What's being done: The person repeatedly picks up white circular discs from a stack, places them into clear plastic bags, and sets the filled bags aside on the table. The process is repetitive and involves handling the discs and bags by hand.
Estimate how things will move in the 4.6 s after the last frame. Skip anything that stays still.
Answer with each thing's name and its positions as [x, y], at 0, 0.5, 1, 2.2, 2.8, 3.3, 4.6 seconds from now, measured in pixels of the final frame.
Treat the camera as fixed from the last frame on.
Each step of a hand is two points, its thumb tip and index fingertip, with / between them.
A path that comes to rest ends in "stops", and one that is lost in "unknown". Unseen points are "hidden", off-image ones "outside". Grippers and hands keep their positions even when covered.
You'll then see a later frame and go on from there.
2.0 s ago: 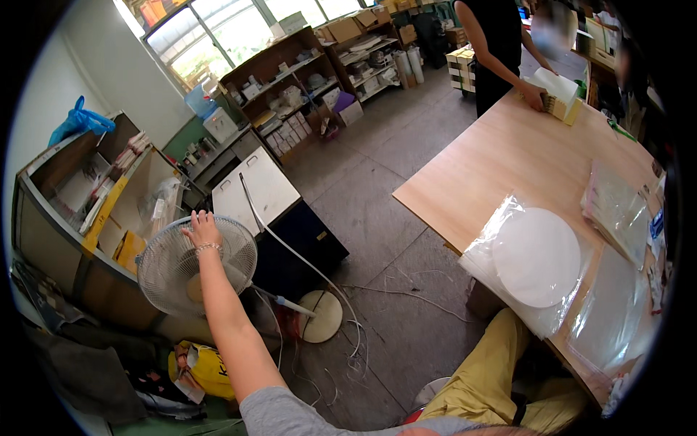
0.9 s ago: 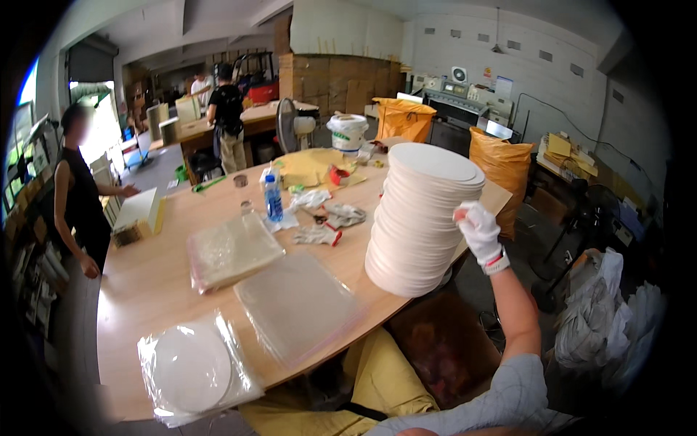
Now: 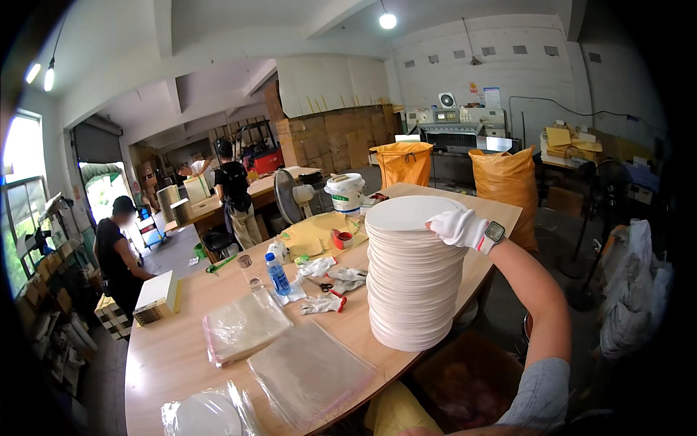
white circular disc: [412, 213] [404, 274] [325, 362] [379, 407] [356, 378] [362, 386] [336, 379]
left hand: outside/[325, 432] [366, 321]/[373, 306] [290, 392]/[285, 380] [312, 401]/[312, 400] [306, 398]/[306, 395] [357, 416]/[356, 413] outside
right hand: [437, 227]/[430, 224] [419, 328]/[420, 323] [364, 347]/[358, 335] [407, 393]/[397, 393] [378, 395]/[377, 390] [377, 402]/[376, 399] [389, 376]/[386, 374]

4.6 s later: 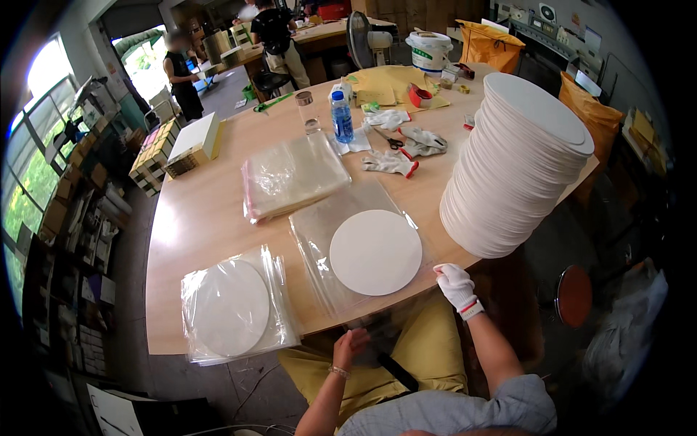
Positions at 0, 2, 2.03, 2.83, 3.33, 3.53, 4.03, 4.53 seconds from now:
white circular disc: [376, 252] [396, 252] [395, 252] [387, 259] [389, 264] [388, 266] [385, 268] [379, 277]
clear plastic bag: [362, 251] [377, 247] [377, 247] [375, 249] [374, 248] [372, 247] [371, 250] [364, 257]
left hand: [349, 327]/[361, 327] [343, 332]/[345, 327] [343, 332]/[345, 328] [342, 329]/[348, 332] [332, 319]/[333, 327] [332, 318]/[331, 324] [324, 322]/[320, 330] [377, 318]/[379, 316]
right hand: [441, 274]/[438, 270] [444, 285]/[443, 283] [444, 285]/[443, 283] [449, 285]/[442, 281] [442, 273]/[445, 274] [435, 271]/[442, 273] [435, 270]/[443, 270] [453, 275]/[452, 279]

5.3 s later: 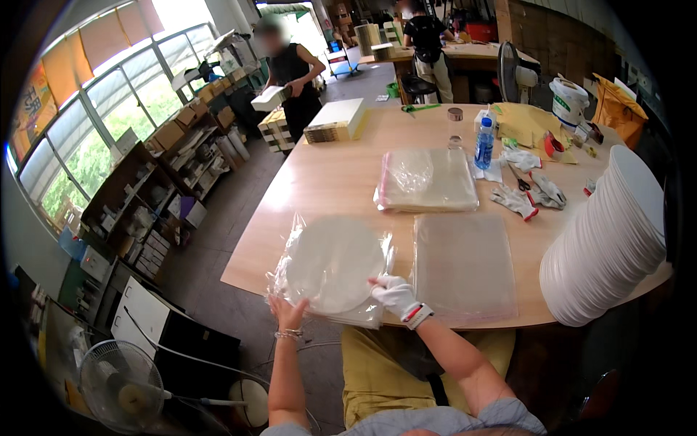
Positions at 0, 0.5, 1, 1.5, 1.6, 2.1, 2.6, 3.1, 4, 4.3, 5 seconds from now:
white circular disc: [638, 196] [638, 196] [638, 196] [638, 196] [638, 196] [638, 196] [645, 191] [641, 183] [543, 262] [473, 271] [508, 337]
left hand: [308, 302]/[280, 289] [341, 291]/[330, 271] [329, 293]/[320, 272] [425, 313]/[424, 296] [426, 313]/[426, 295] [434, 326]/[438, 314] [445, 334]/[448, 326] [448, 339]/[452, 330] [496, 291]/[500, 277] [437, 282]/[437, 264] [448, 303]/[447, 293]
right hand: [379, 287]/[374, 283] [430, 303]/[422, 297] [584, 350]/[583, 352] [538, 337]/[538, 336] [559, 359]/[561, 360] [661, 263]/[663, 253] [654, 237]/[654, 221] [655, 230]/[654, 218] [584, 302]/[600, 279] [513, 287]/[518, 269] [538, 360]/[534, 352]

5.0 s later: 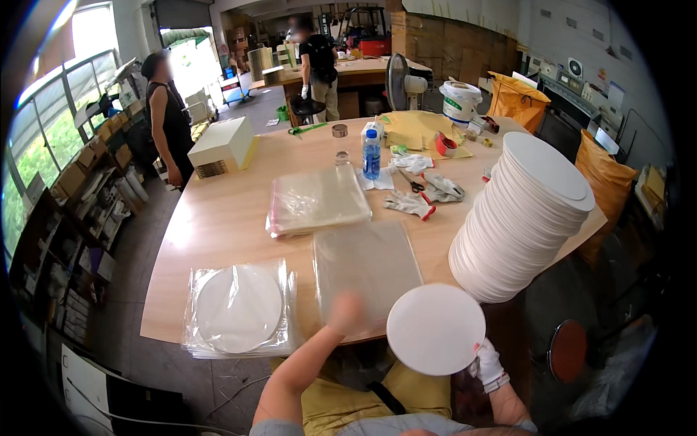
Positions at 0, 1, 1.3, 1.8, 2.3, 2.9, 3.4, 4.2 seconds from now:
white circular disc: [436, 329] [400, 296] [396, 300] [379, 282] [378, 286] stops
clear plastic bag: [366, 272] [364, 273] [365, 276] [372, 279] [370, 279] [375, 282] [380, 280] [396, 270]
left hand: [363, 313]/[359, 304] [354, 301]/[354, 296] [389, 330]/[389, 325] [379, 348]/[380, 345] [346, 350]/[355, 352] [341, 361]/[353, 363] [331, 358]/[348, 362] [339, 356]/[343, 351]
right hand: [476, 342]/[468, 336] [424, 326]/[421, 322] [417, 329]/[417, 324] [393, 322]/[387, 321] [425, 318]/[418, 320] [351, 365]/[354, 361] [528, 365]/[532, 362] [433, 328]/[432, 325]

